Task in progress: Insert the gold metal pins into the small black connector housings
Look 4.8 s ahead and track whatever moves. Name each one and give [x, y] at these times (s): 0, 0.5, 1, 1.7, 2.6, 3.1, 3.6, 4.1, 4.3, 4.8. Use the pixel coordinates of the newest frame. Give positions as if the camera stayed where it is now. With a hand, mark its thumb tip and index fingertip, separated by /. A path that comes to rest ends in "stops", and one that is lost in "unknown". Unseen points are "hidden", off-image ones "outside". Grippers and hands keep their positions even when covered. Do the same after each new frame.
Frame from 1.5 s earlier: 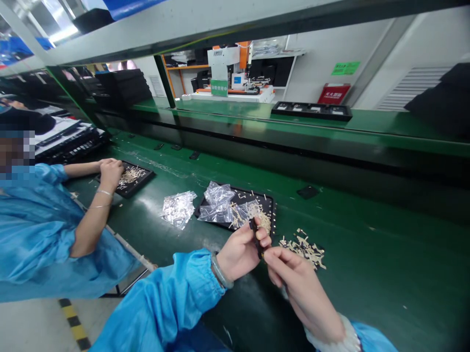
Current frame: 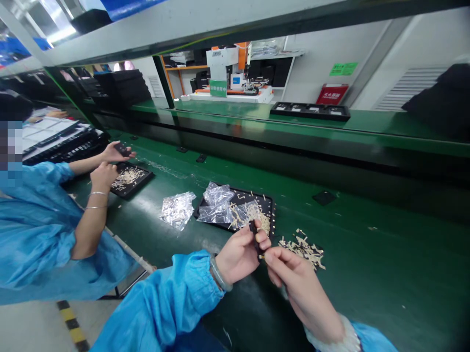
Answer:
black plastic housing: [256, 238] [257, 237] [254, 238] [254, 239] [250, 243] [254, 242] [274, 248] [271, 250] [271, 249] [273, 253]
left hand: [259, 229]/[259, 227] [259, 228]/[259, 227] [256, 224]/[254, 230] [252, 229]/[252, 229] [246, 237]/[247, 234] [259, 228]/[258, 231] [272, 246]/[273, 247] [267, 245]/[274, 252] stops
right hand: [264, 250]/[271, 270] [263, 253]/[267, 267] [267, 251]/[265, 264] [269, 254]/[270, 265] [270, 266]/[264, 264] [280, 262]/[265, 248] [281, 253]/[280, 256] [280, 253]/[281, 260] [280, 254]/[282, 261] [280, 259]/[285, 265]

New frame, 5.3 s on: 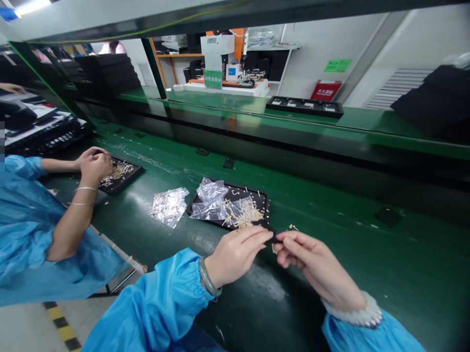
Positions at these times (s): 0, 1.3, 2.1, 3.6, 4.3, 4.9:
black plastic housing: [273, 238] [374, 198] stops
gold metal pin: hidden hidden hidden [274, 250] [271, 245] [268, 242]
left hand: [258, 246]/[274, 240] [273, 260]/[280, 256] [276, 259]/[275, 242] [272, 247]/[270, 250] [261, 252]/[272, 247] [264, 245]/[267, 248]
right hand: [282, 240]/[274, 243] [297, 226]/[293, 223] [289, 240]/[288, 235] [281, 255]/[280, 262] [270, 251]/[273, 266] [273, 247]/[272, 247]

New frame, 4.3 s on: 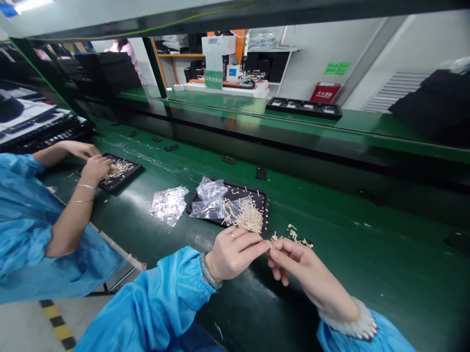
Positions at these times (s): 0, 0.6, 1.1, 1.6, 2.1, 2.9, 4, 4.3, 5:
black plastic housing: [229, 159] [229, 159] [229, 159] [229, 159] [229, 159] [229, 159] [229, 159] [229, 159] [278, 167]
gold metal pin: [270, 243] [267, 240] [257, 229] [256, 210] [245, 216] [246, 220] [260, 223] [274, 261] [312, 258]
left hand: [260, 250]/[271, 246] [263, 243]/[266, 246] [252, 232]/[260, 235] [241, 210]/[241, 215] [246, 216]/[246, 219] [244, 219]/[248, 222] [250, 224]/[249, 223] [254, 180]/[251, 180] [256, 167]/[266, 163]
right hand: [269, 250]/[271, 264] [272, 245]/[271, 245] [262, 233]/[257, 231] [264, 213]/[259, 211] [250, 220]/[247, 220] [251, 219]/[249, 223] [262, 220]/[264, 229] [280, 261]/[282, 272] [319, 261]/[316, 274]

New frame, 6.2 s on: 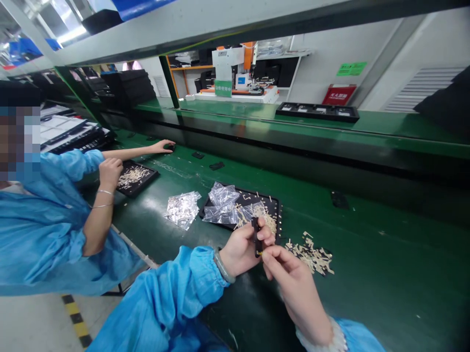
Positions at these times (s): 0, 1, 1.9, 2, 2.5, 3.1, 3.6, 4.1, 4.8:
black plastic housing: [257, 237] [257, 234] [253, 238] [252, 239] [259, 240] [276, 245] [275, 245] [277, 247] [321, 195]
left hand: [261, 224]/[261, 227] [254, 218]/[256, 225] [254, 228]/[254, 231] [255, 228]/[254, 230] [267, 224]/[263, 234] [277, 238]/[277, 241] [274, 240]/[279, 247] [272, 243]/[280, 249] [277, 249]/[288, 236]
right hand: [263, 252]/[264, 266] [270, 254]/[269, 262] [272, 262]/[269, 264] [268, 266]/[263, 266] [278, 261]/[263, 253] [286, 245]/[286, 254] [283, 249]/[286, 258] [283, 252]/[289, 261] [324, 213]/[323, 206]

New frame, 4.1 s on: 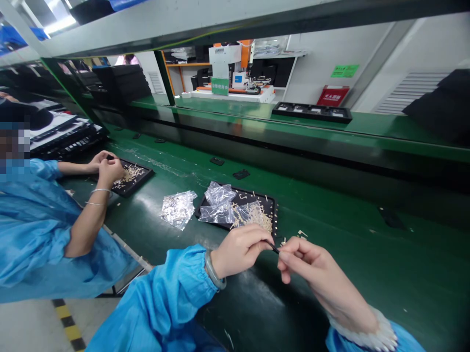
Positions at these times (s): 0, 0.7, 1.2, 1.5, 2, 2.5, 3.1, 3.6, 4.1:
black plastic housing: [274, 247] [317, 195] [348, 191] stops
gold metal pin: hidden hidden hidden hidden hidden hidden hidden [293, 259] [286, 244]
left hand: [268, 242]/[276, 248] [273, 248]/[283, 236] [279, 258]/[283, 257] [291, 274]/[292, 272] [291, 266]/[294, 266] [289, 264]/[292, 267] [309, 271]/[304, 261] [300, 269]/[295, 265] [283, 245]/[284, 252]
right hand: [279, 251]/[284, 260] [319, 212]/[318, 206] [328, 235]/[324, 234] [309, 233]/[306, 230] [313, 229]/[307, 226] [314, 235]/[306, 233] [310, 256]/[301, 252] [298, 257]/[292, 261] [318, 256]/[304, 249]

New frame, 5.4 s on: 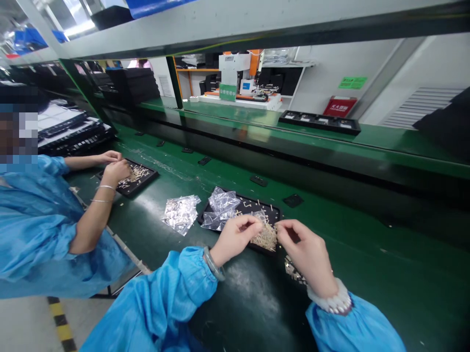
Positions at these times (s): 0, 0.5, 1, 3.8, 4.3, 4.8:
black plastic housing: [258, 180] [258, 180] [258, 180] hidden hidden [260, 238]
gold metal pin: [274, 227] [265, 224] [266, 228] hidden hidden [294, 256]
right hand: [279, 227]/[275, 229] [273, 230]/[268, 226] [270, 234]/[266, 231] unknown

